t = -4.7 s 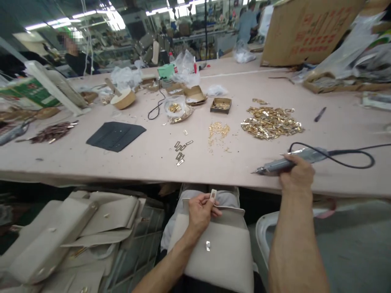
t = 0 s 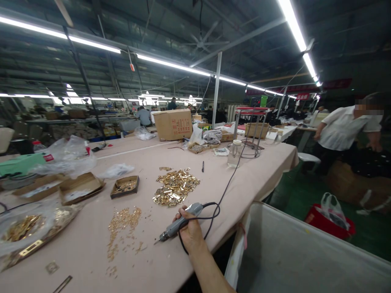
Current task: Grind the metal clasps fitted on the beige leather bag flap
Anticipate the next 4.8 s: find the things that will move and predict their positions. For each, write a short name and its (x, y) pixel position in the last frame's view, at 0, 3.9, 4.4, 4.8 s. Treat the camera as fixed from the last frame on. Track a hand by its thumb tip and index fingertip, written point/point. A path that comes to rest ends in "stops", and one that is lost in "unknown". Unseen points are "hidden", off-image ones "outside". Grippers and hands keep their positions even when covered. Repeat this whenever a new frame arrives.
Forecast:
grey corded electric screwdriver: (181, 221) (179, 227) (174, 214) (161, 206)
right hand: (182, 213)/(187, 211) (177, 218)/(185, 213) (168, 205)/(177, 206) (153, 202)/(160, 194)

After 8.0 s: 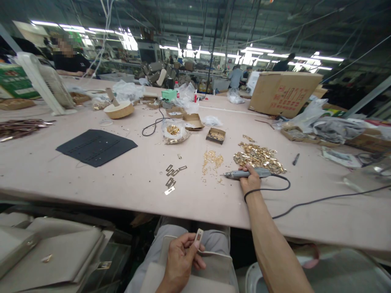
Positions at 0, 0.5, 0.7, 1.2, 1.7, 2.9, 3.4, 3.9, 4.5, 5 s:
grey corded electric screwdriver: (249, 173) (250, 173) (250, 174) (254, 175) (253, 176) (251, 176) (248, 174) (247, 174) (249, 174) (262, 175)
beige leather bag with clasp flap: (194, 273) (194, 273) (195, 272) outside (190, 287) (192, 281) (193, 281) (194, 279) (193, 281) outside
right hand: (249, 163)/(251, 168) (248, 163)/(253, 169) (249, 163)/(253, 168) (252, 164)/(256, 169) (252, 164)/(257, 171) (252, 164)/(254, 170) (248, 162)/(251, 168) (248, 161)/(249, 167) (251, 162)/(252, 169) (260, 166)/(264, 171)

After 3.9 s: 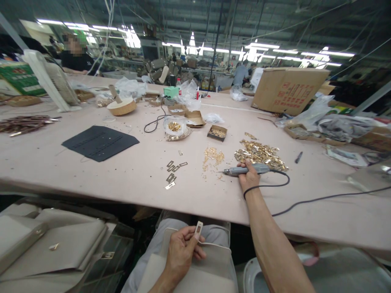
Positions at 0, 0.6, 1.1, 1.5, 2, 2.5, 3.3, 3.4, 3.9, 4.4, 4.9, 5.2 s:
grey corded electric screwdriver: (247, 170) (249, 171) (262, 171) (257, 215) (243, 227) (260, 189) (259, 195) stops
beige leather bag with clasp flap: (192, 269) (191, 272) outside outside outside outside (185, 290) (186, 292) outside outside outside outside
small slotted metal clasp plate: (170, 186) (170, 186) (170, 186) (170, 186) (170, 186) (170, 186) (170, 186) (170, 186) (170, 186) (170, 186) (177, 186) (196, 202)
left hand: (201, 232)/(202, 232) (200, 232)/(201, 232) (202, 233)/(202, 233) (203, 236)/(205, 234) (202, 238)/(205, 238) (202, 239)/(202, 235) (201, 239)/(202, 234) (200, 239)/(202, 234) (199, 241)/(201, 236) (194, 242)/(198, 242) (194, 240)/(197, 241) (194, 237)/(198, 238)
right hand: (249, 158)/(250, 164) (252, 159)/(253, 165) (261, 162)/(264, 167) (242, 204)/(249, 203) (229, 215)/(236, 213) (260, 178)/(264, 182) (274, 205)/(281, 209) (283, 214)/(293, 221) (231, 200)/(233, 197) (173, 187)/(168, 185) (176, 189)/(174, 190) (196, 204)/(193, 201)

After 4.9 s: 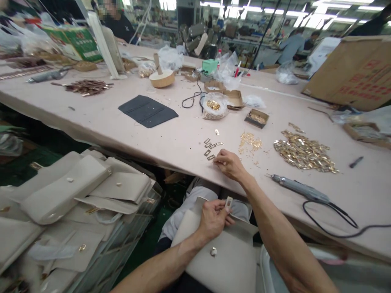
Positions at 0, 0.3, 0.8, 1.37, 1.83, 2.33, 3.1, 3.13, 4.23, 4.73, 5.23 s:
grey corded electric screwdriver: (300, 189) (300, 189) (300, 189) (300, 189) (300, 189) (300, 189) (300, 189) (303, 187) (301, 177) (299, 182) (298, 186)
beige leather bag with clasp flap: (216, 247) (217, 248) (221, 252) (221, 252) (220, 252) (221, 252) (224, 244) (224, 244) (220, 242) stops
small slotted metal clasp plate: (216, 161) (238, 178) (236, 203) (233, 203) (233, 204) (234, 206) (235, 204) (235, 203) (232, 206) stops
left hand: (233, 207)/(233, 209) (233, 206)/(234, 207) (236, 206)/(240, 205) (237, 206)/(240, 206) (236, 207)/(238, 205) (236, 207)/(238, 205) (240, 205)/(237, 209) (240, 205)/(237, 209) (236, 209)/(234, 211) stops
right hand: (216, 163)/(214, 164) (240, 179)/(237, 176) (241, 201)/(239, 198) (238, 201)/(236, 200) (238, 200)/(235, 198) (240, 203)/(236, 199) (297, 185)/(304, 192) (299, 184)/(312, 194) (309, 165)/(312, 169) (308, 171)/(309, 174) (304, 175)/(306, 178)

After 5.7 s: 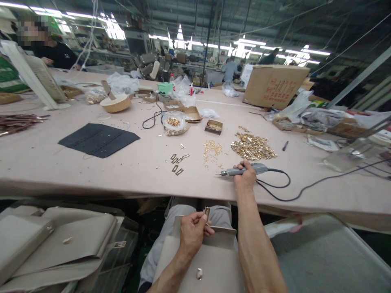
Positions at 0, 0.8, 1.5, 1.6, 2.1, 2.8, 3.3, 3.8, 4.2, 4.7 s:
right hand: (246, 161)/(247, 166) (243, 162)/(246, 168) (244, 163)/(247, 169) (243, 163)/(246, 169) (244, 160)/(246, 167) (242, 160)/(244, 167) (242, 163)/(246, 167) (239, 161)/(242, 165) stops

